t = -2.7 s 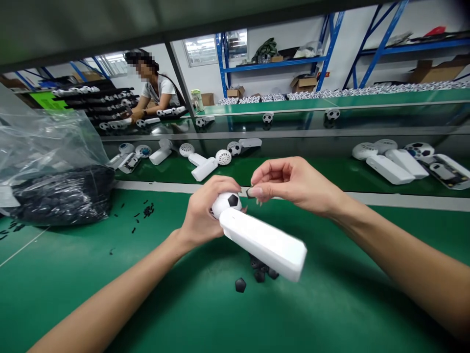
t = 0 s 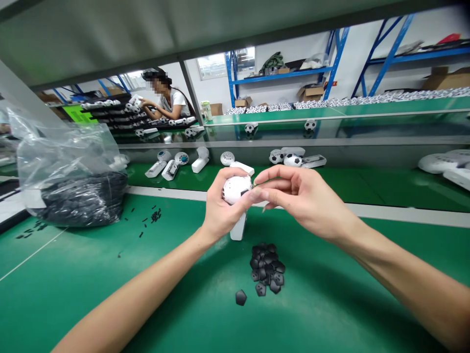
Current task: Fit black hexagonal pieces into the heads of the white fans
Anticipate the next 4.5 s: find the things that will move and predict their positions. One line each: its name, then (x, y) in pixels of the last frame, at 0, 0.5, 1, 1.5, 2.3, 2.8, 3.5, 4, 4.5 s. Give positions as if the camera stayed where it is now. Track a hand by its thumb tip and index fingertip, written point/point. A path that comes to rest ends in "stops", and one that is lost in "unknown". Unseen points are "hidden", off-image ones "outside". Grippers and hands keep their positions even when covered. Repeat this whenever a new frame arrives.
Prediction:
white handheld fan with soccer-ball head: (237, 202) (240, 200) (240, 199) (235, 198) (246, 227) (261, 230) (266, 250) (264, 248) (258, 250)
black pentagon piece: hidden hidden hidden hidden (253, 198) (267, 197) (264, 197) stops
left hand: (260, 189)/(245, 179) (260, 183)/(251, 177) (264, 185)/(253, 176) (255, 179)/(242, 172) (257, 171)/(249, 182) (274, 196)/(262, 173) (282, 203)/(262, 190) (269, 183)/(256, 183) (278, 206)/(256, 190)
right hand: (246, 199)/(254, 188) (271, 217)/(269, 217) (270, 247)/(265, 248) (257, 237)/(260, 239) (249, 204)/(261, 194) (260, 201)/(273, 193) (264, 204)/(292, 186) (258, 203)/(291, 187) (259, 213)/(285, 198)

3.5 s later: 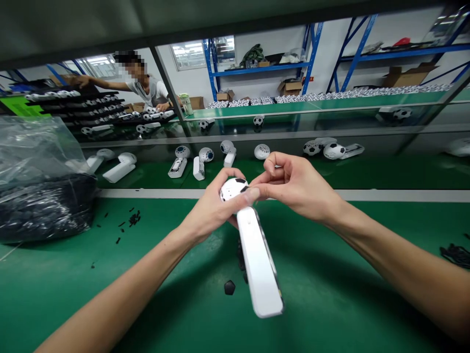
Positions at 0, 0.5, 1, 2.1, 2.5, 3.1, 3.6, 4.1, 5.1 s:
white handheld fan with soccer-ball head: (250, 240) (248, 238) (242, 241) (240, 248) (242, 256) (227, 211) (209, 182) (208, 185) (224, 208)
black pentagon piece: (245, 189) (244, 190) (246, 192) (240, 197) (242, 202) (227, 182) hidden hidden hidden
black pentagon piece: hidden hidden hidden hidden hidden hidden hidden (249, 203) (236, 208)
left hand: (263, 194)/(244, 183) (249, 174)/(239, 176) (259, 197)/(239, 183) (243, 167)/(242, 186) (249, 167)/(243, 192) (231, 152)/(223, 162) (222, 162)/(210, 157) (214, 156)/(212, 166) (231, 200)/(238, 200)
right hand: (246, 196)/(272, 176) (239, 194)/(271, 177) (240, 205)/(265, 188) (240, 206)/(221, 178) (231, 206)/(222, 179) (248, 194)/(245, 188) (257, 235)/(262, 233) (247, 205)/(250, 206) (222, 222)/(241, 218)

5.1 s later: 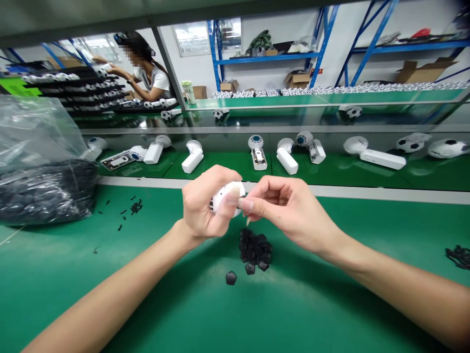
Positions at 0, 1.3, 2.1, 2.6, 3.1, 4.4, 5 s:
white handheld fan with soccer-ball head: (229, 199) (236, 206) (244, 201) (246, 181) (203, 154) (219, 152) (221, 152)
black pentagon piece: (243, 199) hidden (251, 210) (244, 204) (212, 168) hidden hidden
black pentagon piece: hidden hidden hidden hidden hidden (240, 270) (244, 217)
left hand: (238, 191)/(244, 191) (269, 216)/(246, 192) (239, 184)/(253, 188) (258, 171)/(257, 178) (203, 135)/(204, 136) (233, 155)/(232, 157) (235, 156)/(233, 159)
right hand: (229, 213)/(247, 210) (236, 238)/(221, 174) (242, 208)/(223, 163) (236, 210)/(245, 178) unknown

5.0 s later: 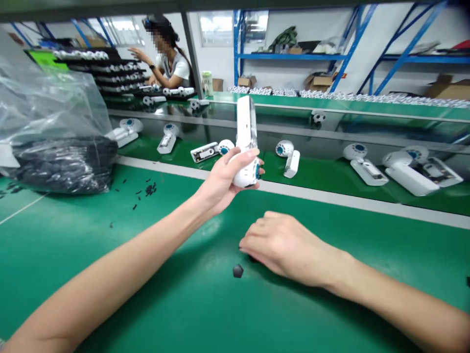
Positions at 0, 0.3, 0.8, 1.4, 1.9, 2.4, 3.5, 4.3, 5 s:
white handheld fan with soccer-ball head: (248, 143) (276, 139) (269, 136) (277, 151) (269, 151) (226, 161) (297, 126) (296, 143) (284, 143)
black pentagon piece: (263, 211) (274, 175) (267, 182) (276, 190) (269, 181) (234, 151) hidden hidden hidden
black pentagon piece: hidden hidden hidden hidden hidden (254, 255) (282, 176) (283, 184) hidden
left hand: (263, 148)/(256, 152) (269, 145)/(259, 154) (293, 187)/(257, 155) (305, 192)/(278, 158) (297, 180)/(270, 154) (229, 115)/(240, 133) (266, 163)/(266, 158) (284, 181)/(270, 174) (294, 190)/(277, 181)
right hand: (245, 245)/(249, 252) (270, 175)/(278, 183) (270, 183)/(272, 195) (270, 213)/(253, 160) (266, 194)/(260, 163) (254, 257)/(258, 257) (278, 182)/(276, 178) (272, 192)/(277, 192) (268, 196)/(249, 165)

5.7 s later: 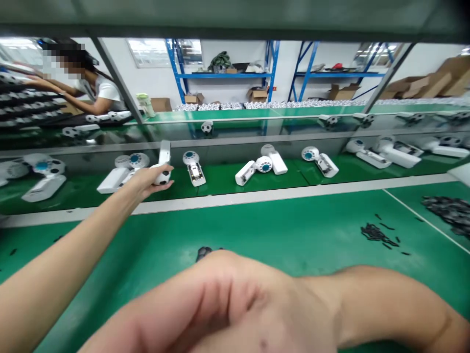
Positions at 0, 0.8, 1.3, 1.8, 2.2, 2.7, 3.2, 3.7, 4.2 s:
white handheld fan with soccer-ball head: (164, 165) (171, 181) stops
white handheld fan with soccer-ball head: (194, 168) (205, 170) (136, 153) (135, 179) (135, 205) (148, 205) (144, 207) (146, 210) (157, 209)
black pentagon piece: (168, 320) (168, 320) (168, 320) (168, 320) (169, 329) outside (185, 227) (185, 206) (173, 199)
left hand: (179, 168)/(168, 169) (210, 160)/(205, 161) (159, 148)/(155, 150) unknown

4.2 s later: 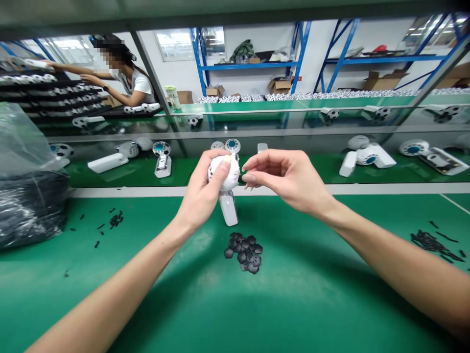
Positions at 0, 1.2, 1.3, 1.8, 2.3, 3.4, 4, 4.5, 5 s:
white handheld fan with soccer-ball head: (226, 187) (230, 195) (229, 193) (208, 181) (210, 182) (210, 182) (205, 183) (238, 226) (246, 232)
black pentagon piece: (242, 179) hidden hidden hidden hidden hidden (205, 177) (221, 182) (230, 187)
black pentagon piece: hidden hidden hidden hidden hidden (246, 213) (242, 212) (234, 197) (238, 200)
left hand: (231, 159)/(231, 159) (254, 187)/(239, 172) (256, 189)/(241, 172) (229, 165)/(209, 156) (232, 166)/(213, 157) (229, 164)/(214, 159) (217, 154)/(212, 162) (228, 158)/(230, 180) (245, 168)/(240, 188)
right hand: (237, 181)/(243, 174) (233, 210)/(218, 166) (231, 212)/(216, 169) (253, 232)/(252, 227) (249, 240)/(254, 237) (252, 210)/(246, 217) (245, 213)/(239, 214) (238, 199)/(233, 199) (242, 200)/(235, 203)

